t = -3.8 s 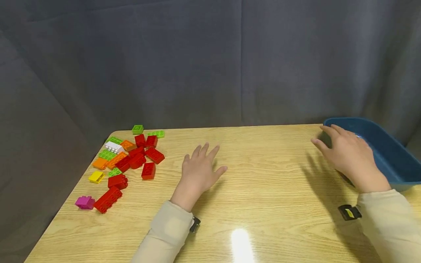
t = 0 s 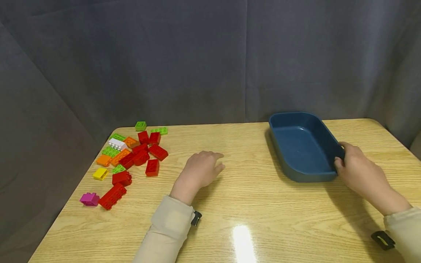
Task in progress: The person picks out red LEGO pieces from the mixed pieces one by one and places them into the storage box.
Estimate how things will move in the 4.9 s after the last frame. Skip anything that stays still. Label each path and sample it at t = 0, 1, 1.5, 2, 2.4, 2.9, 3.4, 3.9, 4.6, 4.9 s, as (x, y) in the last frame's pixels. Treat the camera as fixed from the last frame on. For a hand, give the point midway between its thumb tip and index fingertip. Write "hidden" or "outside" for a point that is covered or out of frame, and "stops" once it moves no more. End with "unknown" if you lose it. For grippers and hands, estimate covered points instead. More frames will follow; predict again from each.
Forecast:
blue storage box: (306, 146) (277, 142) (261, 142) (253, 140) (252, 140) (239, 140) (233, 139) stops
left hand: (224, 160) (225, 160) (224, 160) (222, 160) (223, 160) (217, 163) (204, 161) (196, 158) (168, 161) (164, 164)
right hand: (333, 150) (302, 145) (286, 146) (276, 143) (277, 143) (263, 146) (256, 145) stops

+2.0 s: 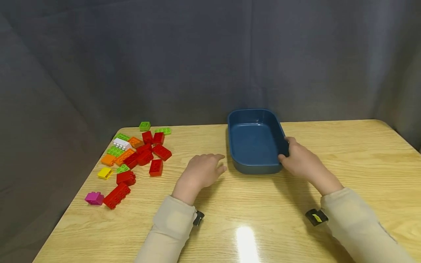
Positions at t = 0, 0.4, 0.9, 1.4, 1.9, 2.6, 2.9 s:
blue storage box: (257, 141) (256, 141) (243, 140) (237, 140) stops
left hand: (226, 161) (226, 161) (220, 163) (207, 161) (200, 159) (172, 161) (168, 164)
right hand: (280, 144) (281, 144) (267, 147) (260, 146) stops

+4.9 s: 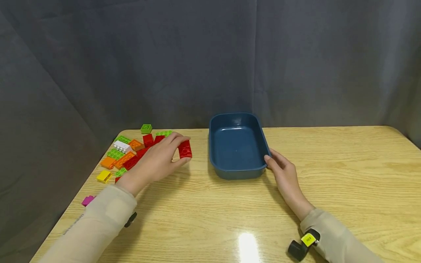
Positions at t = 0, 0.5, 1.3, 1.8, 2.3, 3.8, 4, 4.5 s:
small red brick: (185, 149) (206, 148) (224, 157) (232, 162) stops
left hand: (192, 149) (211, 145) (228, 155) (228, 157) (221, 158) (134, 186) (128, 189) (124, 195)

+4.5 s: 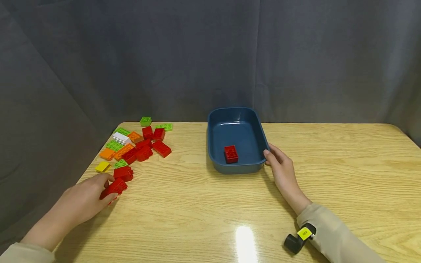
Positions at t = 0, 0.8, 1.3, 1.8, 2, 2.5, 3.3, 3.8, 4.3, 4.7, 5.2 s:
long red brick: (114, 189) (121, 189) (134, 187) (162, 176) (173, 172) (196, 156) (223, 143) (223, 151) (231, 160) stops
left hand: (122, 187) (129, 187) (143, 184) (168, 174) (179, 170) (201, 155) (226, 144) (227, 151) (226, 153) (225, 151) (205, 142)

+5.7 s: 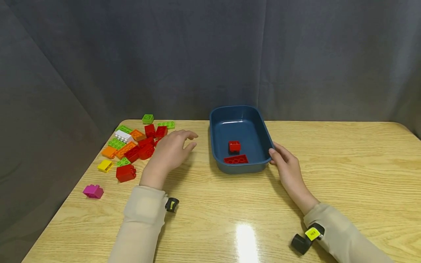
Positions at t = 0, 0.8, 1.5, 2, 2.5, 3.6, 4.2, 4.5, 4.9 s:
medium red brick: (165, 146) (165, 146) (169, 148) (169, 149) (170, 151) (175, 151) (189, 145) (197, 138) (207, 138)
left hand: (198, 141) (177, 145) (173, 147) (172, 148) (174, 149) (181, 148) (198, 141) (204, 136) (214, 135)

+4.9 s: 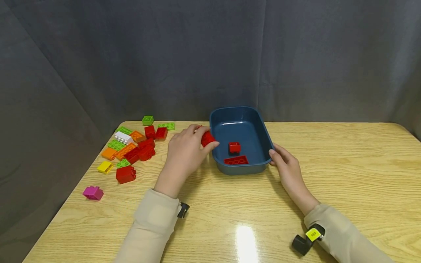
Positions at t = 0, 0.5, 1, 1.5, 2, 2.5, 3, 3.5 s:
medium red brick: (207, 139) (221, 145) (224, 150) stops
left hand: (214, 136) (228, 143) (230, 148) (228, 146) (226, 146) (222, 145) (215, 141) (189, 138)

